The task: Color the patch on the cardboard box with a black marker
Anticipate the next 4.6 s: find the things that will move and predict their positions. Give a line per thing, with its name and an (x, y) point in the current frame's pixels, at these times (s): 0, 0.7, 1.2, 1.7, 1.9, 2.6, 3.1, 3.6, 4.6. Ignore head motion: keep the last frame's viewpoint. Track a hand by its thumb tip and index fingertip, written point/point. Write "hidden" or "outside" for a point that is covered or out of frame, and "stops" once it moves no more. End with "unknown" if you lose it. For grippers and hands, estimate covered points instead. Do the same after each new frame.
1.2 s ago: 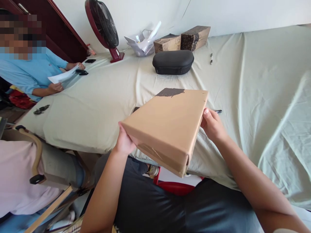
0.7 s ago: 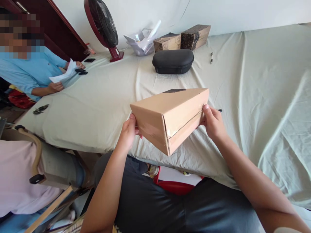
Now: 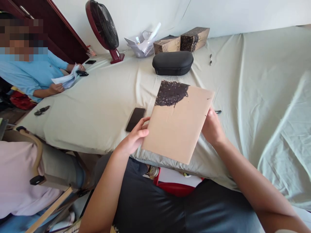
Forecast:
cardboard box with black patch: (178, 121) (190, 114) (180, 120) (173, 125) (164, 123) (167, 123) (169, 124) (171, 124) (173, 123)
black marker: (218, 112) (218, 112) (218, 112) (218, 112) (203, 115) (198, 111) (199, 110) (207, 109) (246, 105)
left hand: (148, 127)/(152, 118) (166, 152)/(161, 125) (166, 145)/(149, 133) (163, 145)/(146, 126) (157, 140)/(142, 123) (161, 149)/(141, 117) (162, 149)/(144, 118) (163, 148)/(146, 120) (165, 147)/(138, 110)

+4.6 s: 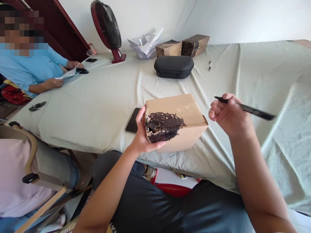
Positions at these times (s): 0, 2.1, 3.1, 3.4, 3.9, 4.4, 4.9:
cardboard box with black patch: (174, 123) (160, 116) (159, 119) (161, 118) stops
black marker: (244, 108) (170, 177) (197, 106) (211, 102) (227, 104) (215, 154) (192, 158)
left hand: (165, 147)/(141, 109) (173, 139)/(140, 110) (169, 140)/(139, 109) (169, 139)/(138, 109) (169, 139)/(138, 109) (169, 141)/(136, 108) (169, 141)/(133, 107)
right hand: (226, 98)/(224, 99) (145, 140)/(145, 144) (166, 108)/(170, 112) (179, 105)/(183, 111) (192, 114)/(193, 117) (192, 138)/(194, 138) (177, 144)/(175, 145)

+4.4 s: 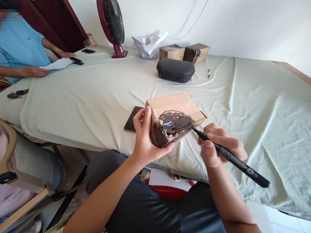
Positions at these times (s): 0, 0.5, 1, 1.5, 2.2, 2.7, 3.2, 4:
black marker: (230, 157) (205, 161) (209, 152) (238, 127) (206, 128) (199, 125) (199, 111) (202, 124)
left hand: (176, 142)/(148, 106) (176, 143)/(144, 105) (170, 153)/(145, 106) (159, 141)/(146, 102) (156, 139)/(150, 102) stops
right hand: (203, 140)/(206, 141) (186, 146)/(185, 146) (194, 151)/(194, 147) (243, 131)/(241, 119) (208, 130)/(204, 127) (199, 127)/(196, 123) (200, 110)/(199, 118) (193, 121)/(201, 126)

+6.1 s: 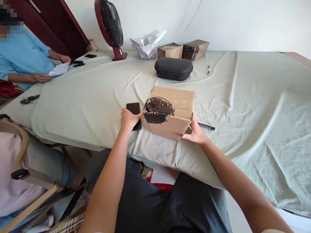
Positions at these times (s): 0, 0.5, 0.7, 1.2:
black smartphone: (134, 115) (132, 123) (133, 116) (126, 116)
left hand: (142, 115)/(128, 110) (126, 111)/(131, 114) (121, 113)/(134, 109) (126, 131)/(120, 101)

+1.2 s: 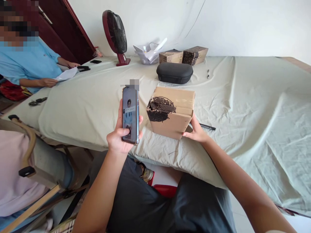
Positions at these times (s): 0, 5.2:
cardboard box with black patch: (171, 112) (164, 113)
left hand: (131, 128)/(126, 101) (149, 122)/(149, 101)
right hand: (182, 137)/(188, 105) (192, 135)/(185, 107)

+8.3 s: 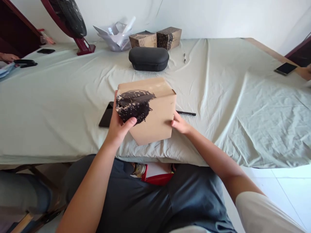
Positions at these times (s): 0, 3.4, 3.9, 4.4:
cardboard box with black patch: (147, 110) (164, 104) (161, 109) (160, 112)
black marker: (186, 113) hidden hidden (211, 97)
left hand: (135, 119)/(123, 93) (155, 121)/(141, 103) (152, 124)/(140, 107) (155, 126)/(138, 105)

